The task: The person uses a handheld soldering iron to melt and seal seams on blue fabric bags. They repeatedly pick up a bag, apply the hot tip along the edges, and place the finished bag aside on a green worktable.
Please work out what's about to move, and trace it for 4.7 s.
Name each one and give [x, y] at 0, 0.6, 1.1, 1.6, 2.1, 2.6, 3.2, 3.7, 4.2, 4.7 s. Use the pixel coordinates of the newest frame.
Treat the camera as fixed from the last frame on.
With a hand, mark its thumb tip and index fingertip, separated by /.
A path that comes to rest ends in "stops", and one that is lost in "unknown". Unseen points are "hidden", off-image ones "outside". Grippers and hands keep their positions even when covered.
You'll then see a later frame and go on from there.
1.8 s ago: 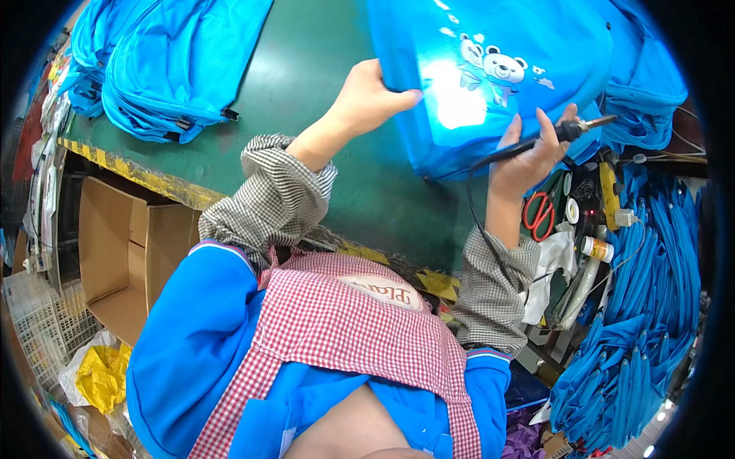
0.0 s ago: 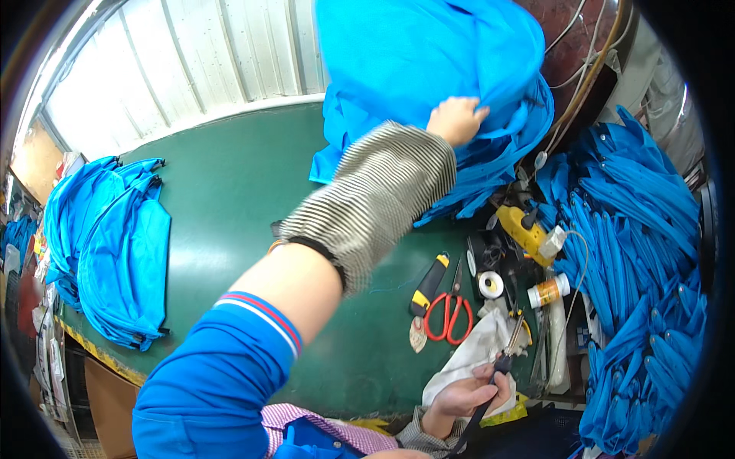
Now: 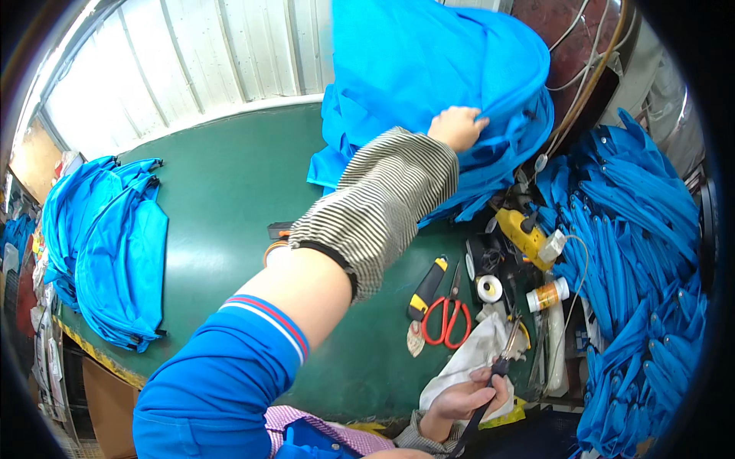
black soldering iron: [497, 373] [453, 367] [378, 346] [334, 332] [316, 253] [308, 243] [321, 254] [323, 257] [331, 262] [310, 359]
blue fabric bag with bear print: [436, 75] [289, 117] stops
blue fabric bag with bear print: [121, 262] [121, 262] [121, 262] [153, 175] [279, 214] [277, 230] [277, 239] [271, 247] [277, 246] [282, 251]
left hand: [491, 121]/[479, 112] [184, 264]/[170, 246] [142, 306]/[159, 304] [163, 254]/[167, 239] [286, 296]/[283, 273] [298, 297]/[287, 271] [291, 296]/[288, 269] [293, 296]/[288, 268] [301, 290]/[292, 265] [304, 288]/[295, 266]
right hand: [489, 389]/[494, 375] [462, 371]/[458, 354] [382, 361]/[380, 340] [330, 354]/[334, 326] [276, 252]/[301, 247] [271, 254]/[293, 243] [281, 267]/[306, 256] [284, 269]/[308, 255] [292, 262]/[316, 252] [307, 360]/[303, 355]

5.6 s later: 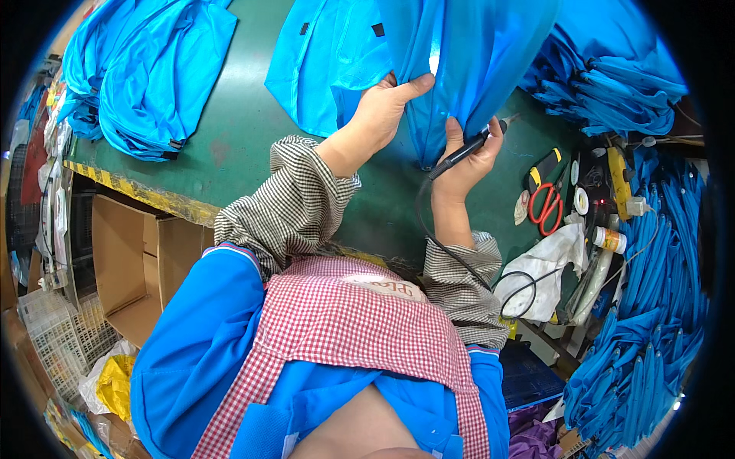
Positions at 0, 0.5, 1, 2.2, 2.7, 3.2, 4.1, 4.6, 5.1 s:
black soldering iron: [480, 139] [491, 142] [530, 203] [657, 264] [616, 72] [499, 39] [478, 189] [462, 174] [541, 94]
blue fabric bag with bear print: [436, 57] [443, 56] [447, 58] [514, 71] [457, 30] [480, 45] [496, 68] [497, 71] [480, 48]
left hand: [433, 78]/[428, 62] [465, 102]/[457, 70] [472, 106]/[469, 73] unknown
right hand: [448, 116]/[486, 114] [462, 119]/[496, 116] [501, 173]/[526, 162] [619, 175]/[644, 180] [535, 31]/[562, 30] [443, 32]/[466, 15] [471, 196]/[476, 181] [458, 170]/[458, 165] [509, 77]/[517, 69]

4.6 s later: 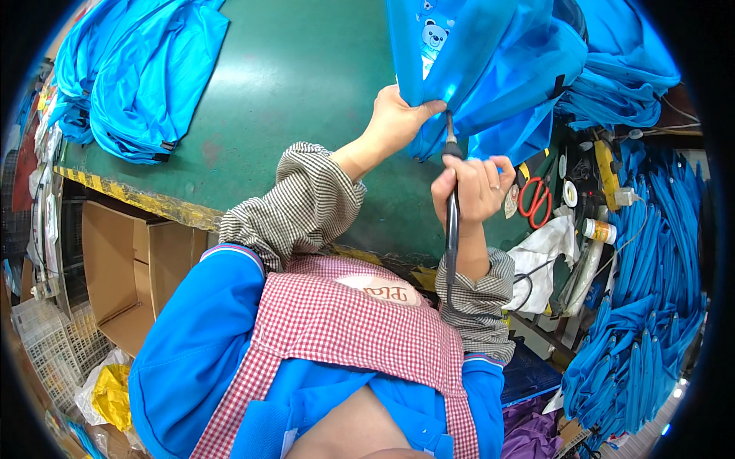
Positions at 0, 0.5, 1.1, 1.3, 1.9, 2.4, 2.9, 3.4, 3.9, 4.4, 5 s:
black soldering iron: [452, 166] [526, 88] [457, 177] [452, 167] [537, 146] [568, 248] [544, 225] [536, 180] [523, 178] [519, 141] [510, 64]
blue fabric bag with bear print: [482, 69] [466, 45] [505, 52] [505, 53] [505, 67] [614, 28] [594, 21] stops
blue fabric bag with bear print: [155, 80] [155, 80] [155, 80] [155, 80] [155, 80] [155, 80] [155, 80] [138, 84] [127, 94] hidden [408, 28]
left hand: [441, 107]/[438, 97] [385, 50]/[358, 26] [436, 72]/[430, 60] [441, 73]/[435, 61] [457, 118]/[457, 110] unknown
right hand: [448, 163]/[448, 158] [495, 73]/[503, 65] [459, 179]/[455, 168] [451, 170]/[448, 161] [511, 131]/[527, 129] [558, 237]/[561, 240] [538, 215]/[540, 213] [527, 169]/[528, 164] [512, 167]/[512, 161] [496, 122]/[499, 120] [455, 50]/[493, 54]

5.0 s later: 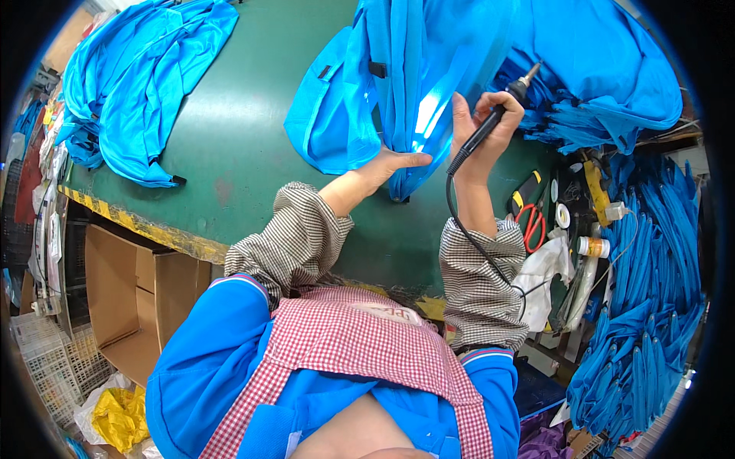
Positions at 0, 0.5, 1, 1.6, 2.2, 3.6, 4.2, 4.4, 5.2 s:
black soldering iron: [503, 106] [506, 121] [453, 221] [457, 182] [467, 184] [500, 129] [688, 234] [578, 98] [495, 78]
blue fabric bag with bear print: [413, 80] [411, 99] [412, 112] [429, 116] [430, 115] [436, 107] [432, 74] [483, 92] [486, 120]
left hand: [429, 158]/[416, 127] [436, 154]/[424, 137] [435, 151]/[424, 138] [445, 141]/[435, 112] [444, 150]/[435, 119] [452, 214]/[454, 173] unknown
right hand: [454, 95]/[488, 97] [463, 110]/[494, 109] [449, 220]/[446, 216] [428, 165]/[466, 152] [440, 163]/[468, 157] [464, 125]/[475, 122] [687, 182]/[695, 198] [518, 84]/[538, 82] [449, 70]/[474, 54]

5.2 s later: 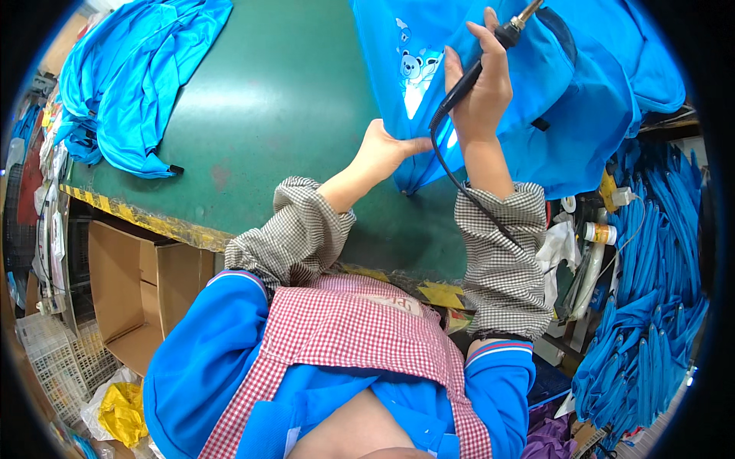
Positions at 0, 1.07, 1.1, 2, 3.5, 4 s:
black soldering iron: [491, 52] [492, 185] [512, 167] [437, 199] [543, 215] [528, 211]
blue fabric bag with bear print: [482, 92] [464, 100] [463, 99] [415, 99] [631, 56] [597, 17]
left hand: [427, 141]/[421, 127] [410, 109]/[398, 94] [403, 97]/[387, 78] [434, 95]/[436, 83] [607, 79]/[587, 70] [320, 53]/[317, 21]
right hand: [443, 45]/[467, 27] [452, 168]/[465, 162] [462, 158]/[480, 149] [433, 202]/[431, 193] [527, 197]/[534, 201] [526, 193]/[526, 192]

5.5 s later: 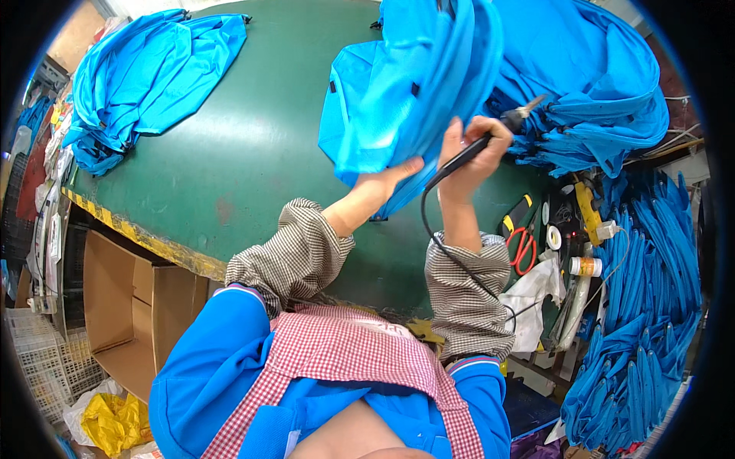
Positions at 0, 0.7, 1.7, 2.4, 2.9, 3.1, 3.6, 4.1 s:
black soldering iron: [496, 132] [492, 143] [478, 211] [451, 205] [470, 204] [465, 247] [437, 226] [565, 223]
blue fabric bag with bear print: [419, 98] [414, 115] [407, 125] [413, 120] [413, 118] [421, 125] [425, 123] [474, 123]
left hand: [412, 162]/[401, 140] [427, 172]/[411, 141] [420, 155]/[403, 120] [428, 164]/[413, 122] [429, 167]/[420, 128] [432, 170]/[426, 134] [434, 171]/[427, 137] [341, 151]/[401, 94]
right hand: [456, 120]/[476, 125] [449, 133]/[475, 133] [456, 199]/[476, 183] [427, 178]/[454, 172] [441, 191]/[476, 181] [460, 257]/[464, 237] [433, 222]/[430, 219] [530, 171]/[534, 176]

